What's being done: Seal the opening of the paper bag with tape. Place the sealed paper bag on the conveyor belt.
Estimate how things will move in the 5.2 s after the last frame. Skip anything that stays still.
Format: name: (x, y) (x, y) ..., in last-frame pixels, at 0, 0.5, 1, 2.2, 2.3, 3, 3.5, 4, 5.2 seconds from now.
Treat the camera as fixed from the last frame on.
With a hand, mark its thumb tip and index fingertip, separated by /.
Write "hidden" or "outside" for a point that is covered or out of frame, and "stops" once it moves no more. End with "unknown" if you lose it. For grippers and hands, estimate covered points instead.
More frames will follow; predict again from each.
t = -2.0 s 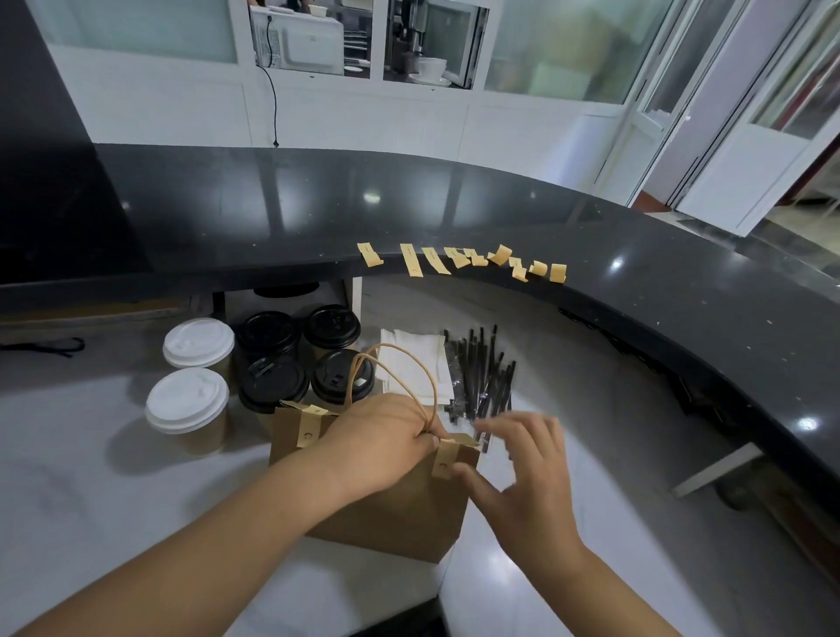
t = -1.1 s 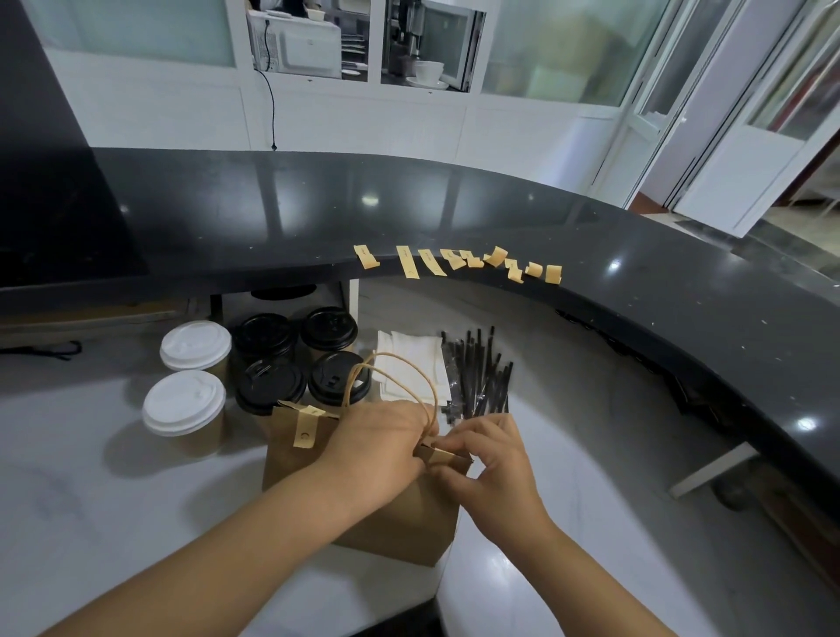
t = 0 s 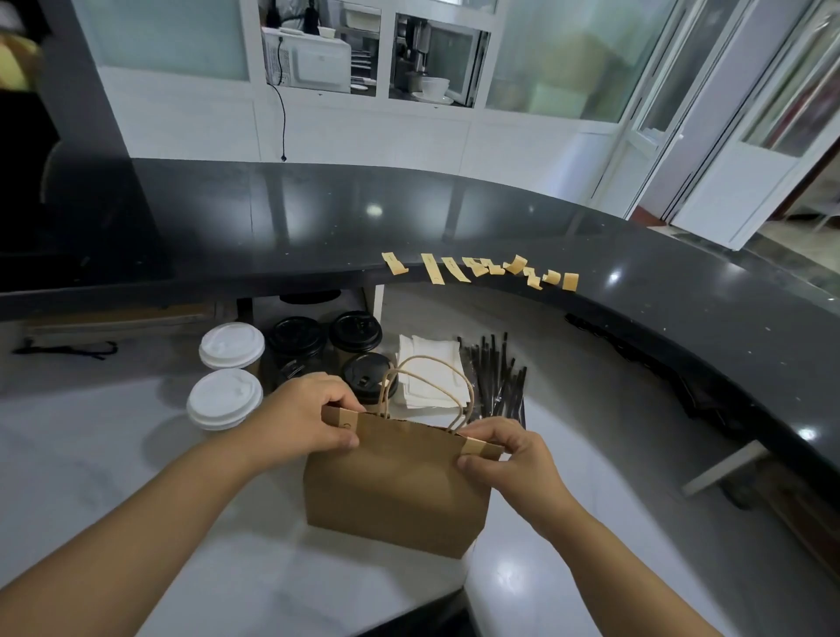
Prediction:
taped brown paper bag: (398, 482) (396, 476) (405, 477) (367, 509) (360, 521) (382, 532) (469, 604) outside hidden
left hand: (360, 444)/(365, 420) (356, 442)/(370, 407) (351, 438)/(362, 417) (304, 412)/(357, 440) (293, 436)/(358, 460) (327, 628)/(363, 494) outside/(444, 544) outside unknown
right hand: (458, 462)/(457, 445) (456, 462)/(455, 443) (465, 459)/(459, 442) (449, 520)/(535, 459) (432, 528)/(528, 477) (388, 580)/(424, 545) outside/(470, 620) outside unknown

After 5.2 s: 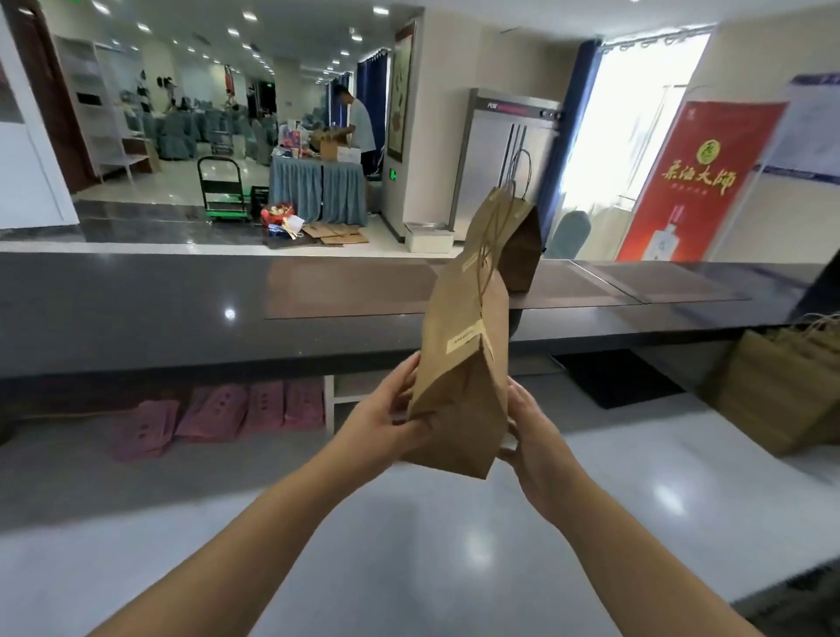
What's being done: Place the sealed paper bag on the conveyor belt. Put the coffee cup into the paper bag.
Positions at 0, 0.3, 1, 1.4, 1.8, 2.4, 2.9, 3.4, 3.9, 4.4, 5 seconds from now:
taped brown paper bag: (459, 368) (480, 310) (490, 268) (482, 256) (477, 248) (471, 246) (476, 242) (470, 246) (470, 246) hidden hidden
left hand: (444, 413)/(429, 344) (465, 350)/(449, 292) (491, 288)/(470, 257) (486, 279)/(460, 250) (475, 272)/(456, 241) (467, 271)/(455, 249) (466, 282)/(448, 261) (454, 321)/(460, 310) (328, 441)/(331, 425) outside unknown
right hand: (503, 383)/(484, 373) (515, 321)/(503, 317) (517, 264)/(504, 272) (501, 292)/(501, 262) (499, 277)/(501, 276) (493, 276)/(497, 285) (493, 279)/(498, 287) (481, 308)/(474, 310) (383, 397)/(374, 399) outside unknown

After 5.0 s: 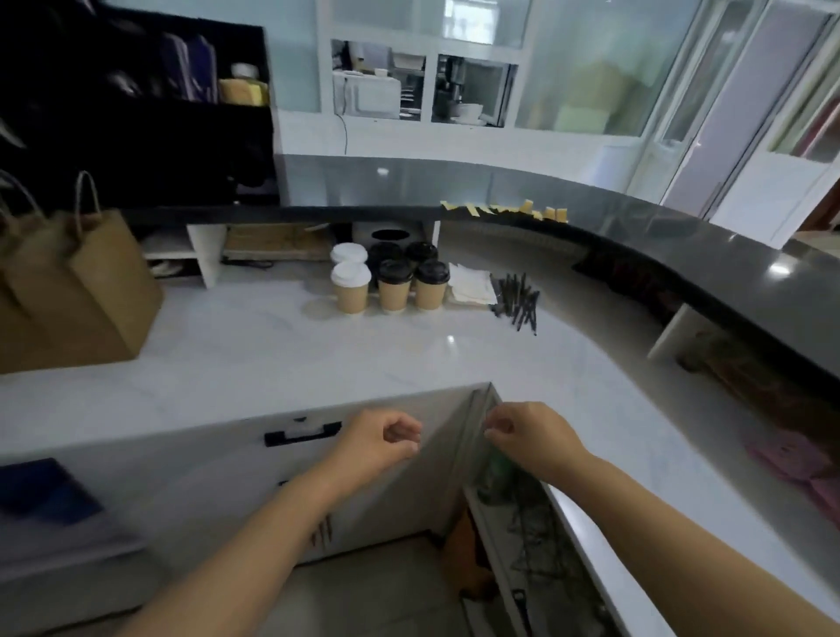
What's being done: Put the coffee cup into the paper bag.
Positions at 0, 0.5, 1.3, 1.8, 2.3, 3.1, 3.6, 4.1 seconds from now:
open brown paper bag: (94, 292) (94, 292) (94, 292) (100, 280) (109, 285) (222, 302) (230, 309) (236, 312)
left hand: (417, 445)/(425, 431) (334, 386)/(336, 369) (197, 317)/(191, 300) (89, 245)/(62, 231) (75, 253)/(78, 255) (153, 262)/(168, 271) (147, 242)/(162, 244) (168, 258)/(164, 234)
right hand: (487, 427)/(482, 422) (395, 357)/(389, 357) (309, 327)/(304, 330) (251, 301)/(247, 304) (239, 303)/(234, 307) (259, 228)/(255, 230) (241, 239)/(243, 243) (261, 233)/(261, 247)

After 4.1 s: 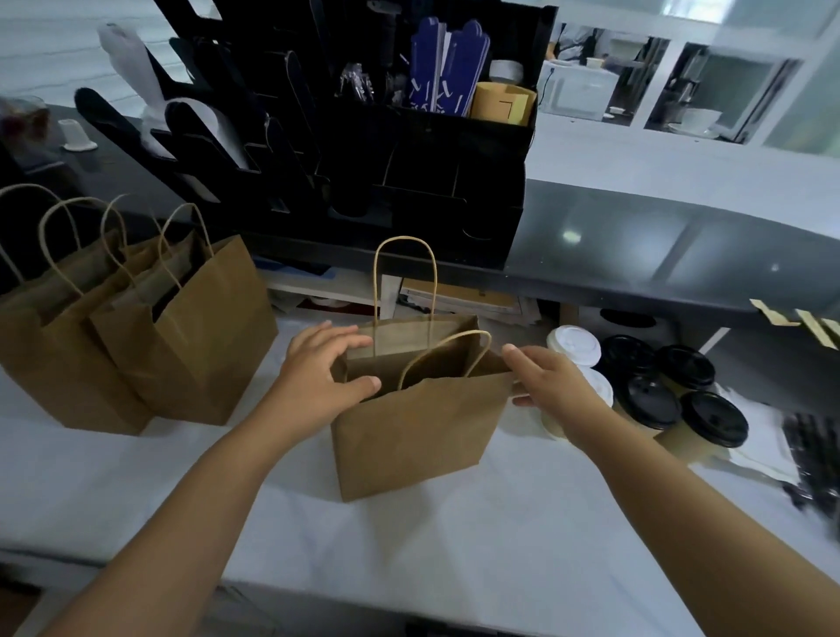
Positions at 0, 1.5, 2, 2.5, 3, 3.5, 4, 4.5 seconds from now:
open brown paper bag: (420, 414) (446, 378) (441, 381) (433, 382) (440, 374) (444, 374) (445, 374) (444, 381)
paper coffee cup with white lid: (584, 398) (590, 332) (518, 288) (435, 350) (421, 376) (405, 382) (398, 386) (407, 376)
left hand: (375, 370)/(375, 328) (417, 352)/(428, 303) (398, 375)/(414, 295) (390, 377)/(410, 288) (393, 377)/(416, 289) (396, 387)/(418, 291) (396, 388)/(417, 292) (397, 379)/(425, 290)
right hand: (504, 347)/(495, 363) (574, 318)/(617, 305) (514, 263)/(549, 251) (418, 354)/(444, 309) (400, 380)/(422, 350) (385, 386)/(406, 364) (388, 382)/(402, 365) (397, 353)/(425, 354)

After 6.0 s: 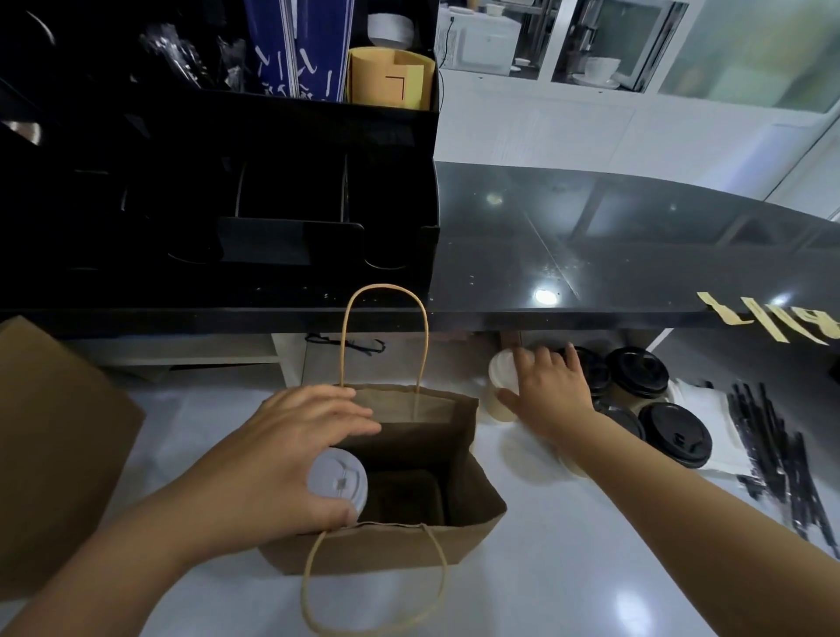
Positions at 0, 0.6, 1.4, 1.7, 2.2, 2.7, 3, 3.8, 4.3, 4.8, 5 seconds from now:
open brown paper bag: (391, 486) (390, 489) (375, 506) (359, 506) (365, 508) (362, 504) (363, 502) (364, 500) (359, 516) (356, 528) (356, 530)
paper coffee cup with white lid: (507, 384) (514, 378) (425, 445) (422, 454) (409, 464) (417, 482) (415, 490) (418, 494) (420, 478) (595, 513) (595, 513)
left hand: (363, 520)/(396, 432) (368, 513)/(400, 409) (363, 548)/(383, 400) (355, 548)/(373, 402) (363, 556)/(378, 399) (360, 549)/(379, 398) (359, 549)/(379, 402) (361, 546)/(376, 399) (359, 519)/(383, 417) (282, 444)/(295, 442) (272, 451)/(301, 446)
right hand: (493, 384)/(516, 341) (493, 391)/(518, 325) (368, 467)/(390, 374) (376, 511)/(363, 391) (362, 508)/(372, 427) (385, 526)/(394, 430) (374, 528)/(395, 434) (395, 511)/(399, 443) (407, 489)/(410, 467) (429, 434)/(441, 437) (448, 454)/(476, 456)

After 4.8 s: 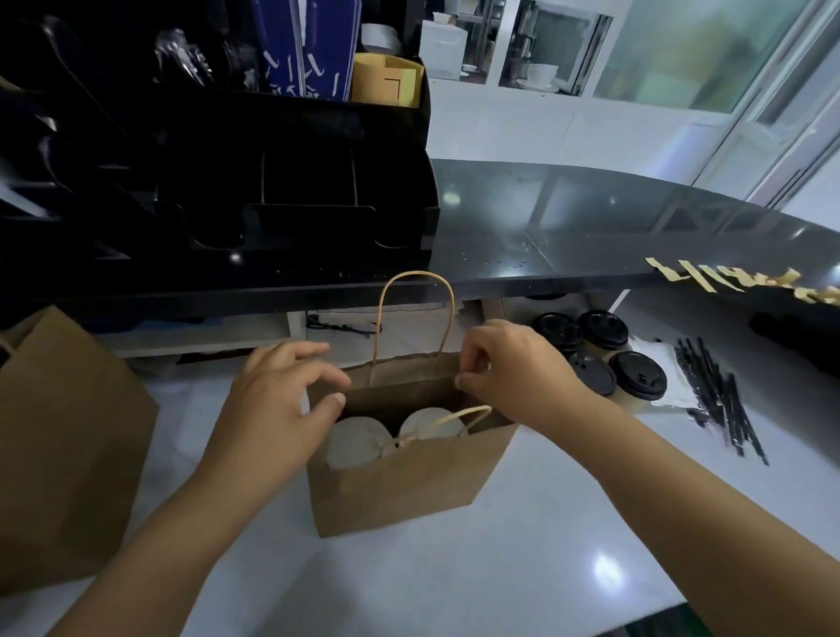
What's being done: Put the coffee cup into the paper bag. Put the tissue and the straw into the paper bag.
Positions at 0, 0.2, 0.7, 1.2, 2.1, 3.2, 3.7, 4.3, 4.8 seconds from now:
open brown paper bag: (407, 449) (406, 452) (448, 461) (599, 463) (710, 448) (715, 442) (715, 442) (719, 440) (730, 432)
black wrapped straws: hidden hidden hidden hidden hidden (764, 410) (787, 422) (790, 438) (760, 411)
left hand: (336, 389)/(350, 383) (326, 397)/(352, 389) (373, 408)/(422, 388) (514, 414)/(572, 388) (637, 388)/(691, 377) (664, 386)/(715, 377) (662, 386)/(712, 384) (663, 385)/(720, 383) (679, 379)/(725, 378)
right hand: (455, 373)/(466, 372) (471, 388)/(498, 381) (548, 415)/(554, 404) (687, 433)/(687, 419) (787, 396)/(797, 410) (756, 444)/(772, 451) (771, 448)/(787, 457) (782, 464)/(783, 472) (755, 437)/(766, 453)

